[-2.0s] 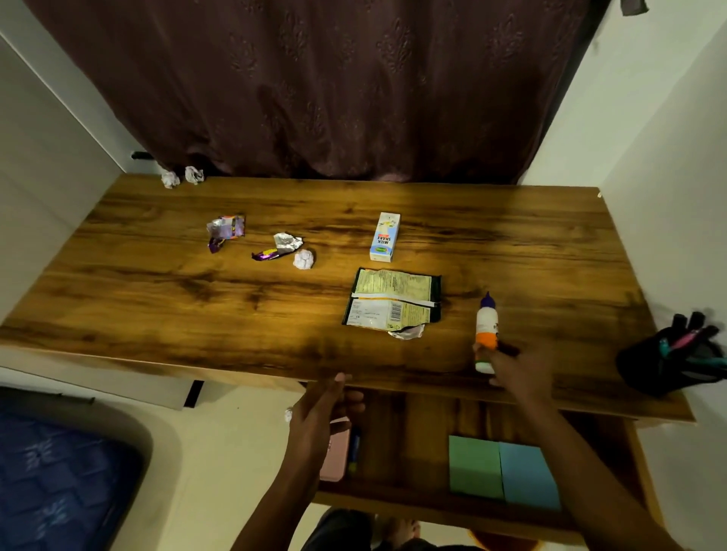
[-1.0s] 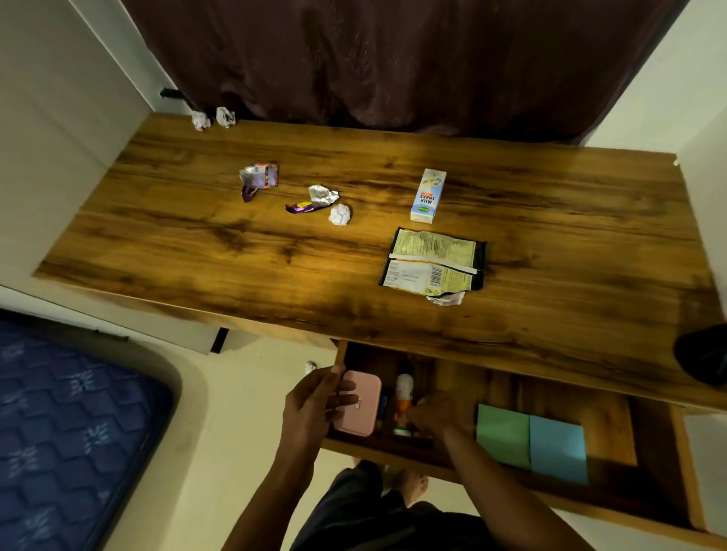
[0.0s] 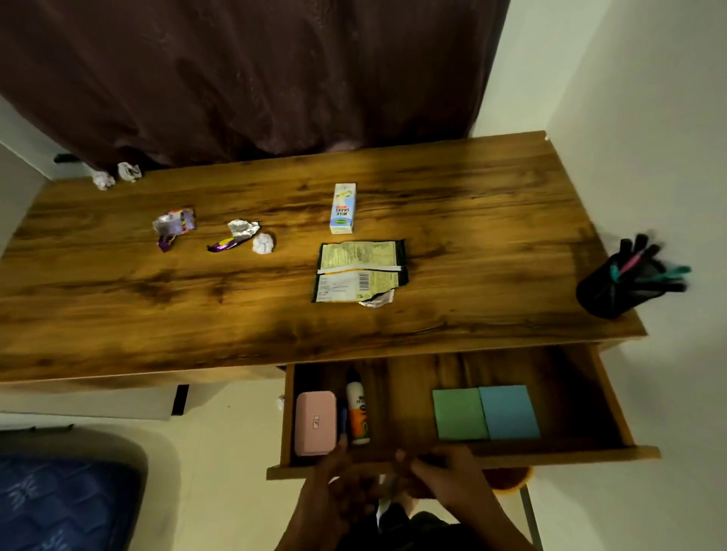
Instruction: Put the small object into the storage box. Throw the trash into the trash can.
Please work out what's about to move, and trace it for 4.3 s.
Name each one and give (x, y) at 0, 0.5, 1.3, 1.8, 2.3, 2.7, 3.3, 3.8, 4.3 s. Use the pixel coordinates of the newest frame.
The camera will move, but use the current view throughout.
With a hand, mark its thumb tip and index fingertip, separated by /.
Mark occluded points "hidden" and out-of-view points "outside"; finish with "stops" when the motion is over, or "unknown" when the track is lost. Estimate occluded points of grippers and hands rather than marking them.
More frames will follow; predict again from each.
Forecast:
wooden desk drawer: (454, 409) (457, 411) (442, 369) (436, 365) (443, 354) stops
left hand: (350, 441)/(369, 458) (287, 428)/(345, 426) (277, 366)/(355, 373) (276, 345)/(350, 353) (286, 350)/(347, 349) (237, 384)/(304, 363) (96, 457)/(196, 415) outside outside
right hand: (391, 464)/(401, 473) (448, 434)/(441, 446) (498, 354)/(446, 361) (501, 327)/(446, 336) (486, 335)/(439, 338) (454, 344)/(400, 348) (325, 396)/(305, 378) (34, 436)/(99, 392) outside/(49, 351)

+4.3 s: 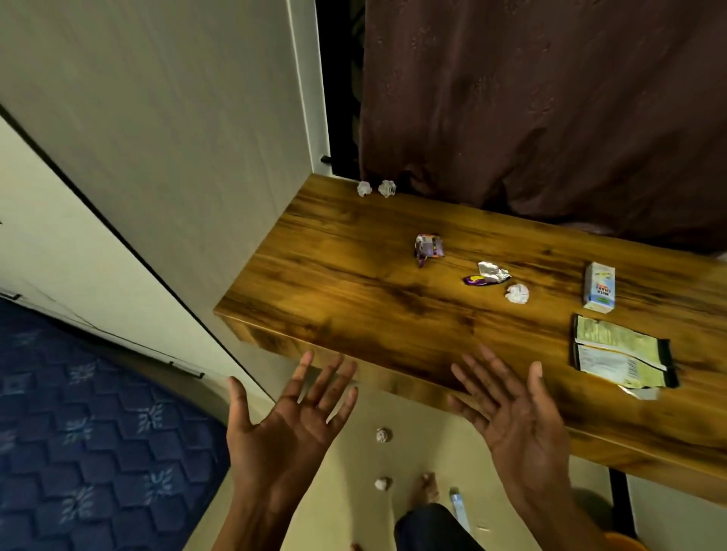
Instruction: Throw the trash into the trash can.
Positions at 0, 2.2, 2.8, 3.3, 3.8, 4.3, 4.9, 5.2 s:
crumpled white paper ball: (363, 189) (367, 192) (467, 222) (609, 343) outside outside outside outside
crumpled white paper ball: (387, 189) (388, 190) (493, 228) (653, 387) outside outside outside outside
left hand: (245, 370)/(321, 355) (373, 191)/(372, 190) (474, 223)/(469, 216) (619, 356)/(615, 335) outside outside outside outside
right hand: (534, 373)/(476, 345) (380, 187)/(395, 185) (485, 230)/(497, 216) (644, 386)/(666, 378) outside outside outside outside

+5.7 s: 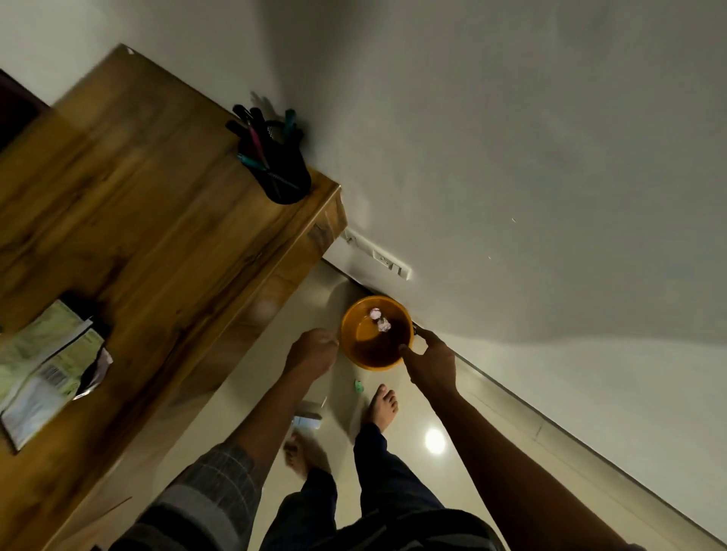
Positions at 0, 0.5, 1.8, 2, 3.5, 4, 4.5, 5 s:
yellow and black snack packet: (48, 370) (48, 370) (56, 361) (73, 336) (391, 349) (383, 334) (375, 330) (375, 330)
left hand: (334, 342)/(332, 336) (221, 380)/(223, 372) unknown
right hand: (397, 346)/(411, 331) (315, 333)/(318, 323) (34, 389)/(3, 343) (52, 363)/(40, 331) (398, 350)/(398, 348) (378, 335)/(383, 337) (367, 345)/(369, 345) (217, 325)/(222, 311)

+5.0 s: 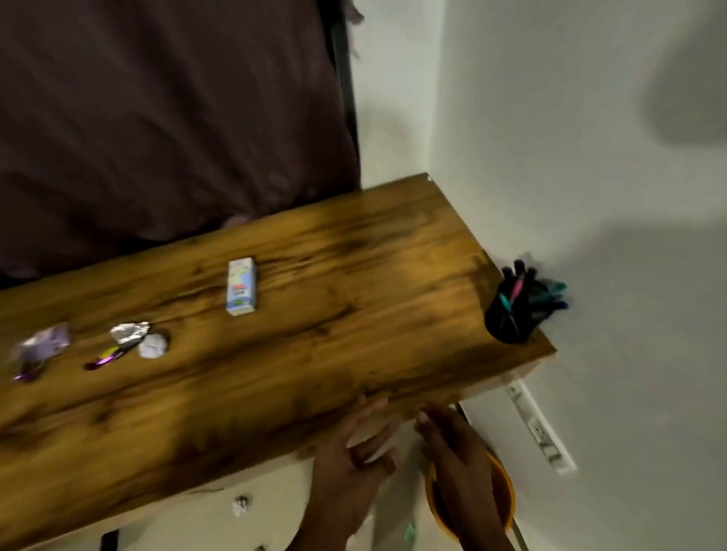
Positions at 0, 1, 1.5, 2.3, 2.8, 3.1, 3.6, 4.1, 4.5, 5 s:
purple and silver foil wrapper: (123, 342) (123, 342) (131, 341) (292, 332) (445, 445) (458, 485) stops
round crumpled white paper ball: (152, 345) (152, 345) (146, 349) (324, 360) (510, 513) outside (509, 544) (492, 518) (484, 514) (485, 515)
left hand: (400, 468)/(389, 410) (94, 384)/(64, 360) (87, 365)/(95, 349) (255, 355)/(253, 353) (436, 479)/(435, 484) (465, 515)/(464, 521) (464, 512)/(463, 524) (464, 500)/(463, 510) (463, 500)/(457, 511) (451, 510)/(445, 523)
right hand: (420, 418)/(423, 405) (117, 358)/(134, 318) (133, 362)/(124, 327) (303, 363)/(322, 344) (496, 508)/(518, 508) (517, 548)/outside (511, 535)/(520, 539) (492, 508)/(500, 517) (483, 503)/(492, 511) (483, 501)/(491, 512)

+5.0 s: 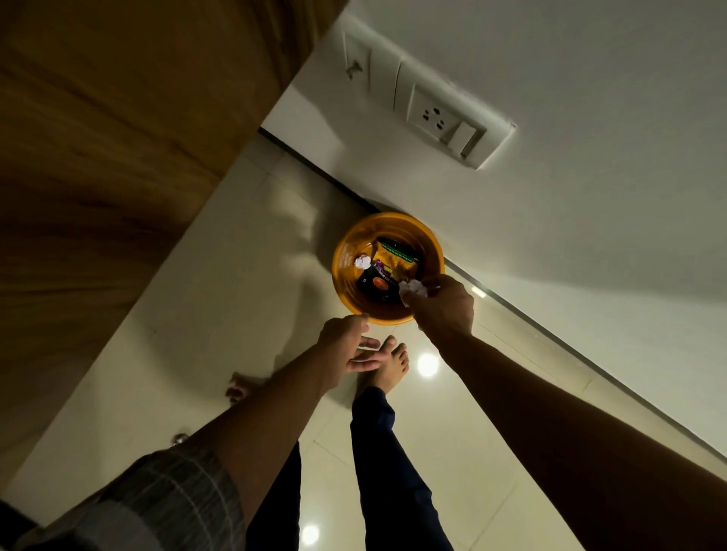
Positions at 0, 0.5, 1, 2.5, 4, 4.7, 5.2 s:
torn purple candy wrapper: hidden hidden hidden outside (246, 255) (401, 311) (411, 295)
left hand: (368, 318)/(371, 334) (346, 326)/(353, 340) (286, 402)/(298, 426) unknown
right hand: (400, 281)/(417, 285) (400, 307)/(420, 296) (212, 346)/(257, 274) unknown

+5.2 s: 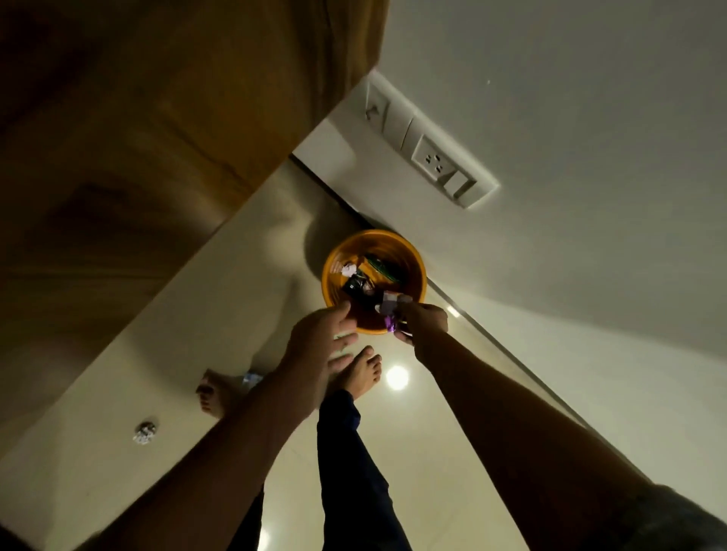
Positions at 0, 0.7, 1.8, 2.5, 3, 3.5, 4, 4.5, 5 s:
torn purple candy wrapper: (392, 309) (351, 277) stops
small milkshake carton: outside outside outside outside hidden hidden hidden (449, 426) (371, 394)
left hand: (345, 310)/(352, 321) (320, 317)/(324, 328) unknown
right hand: (386, 306)/(396, 310) (394, 290)/(393, 306) unknown

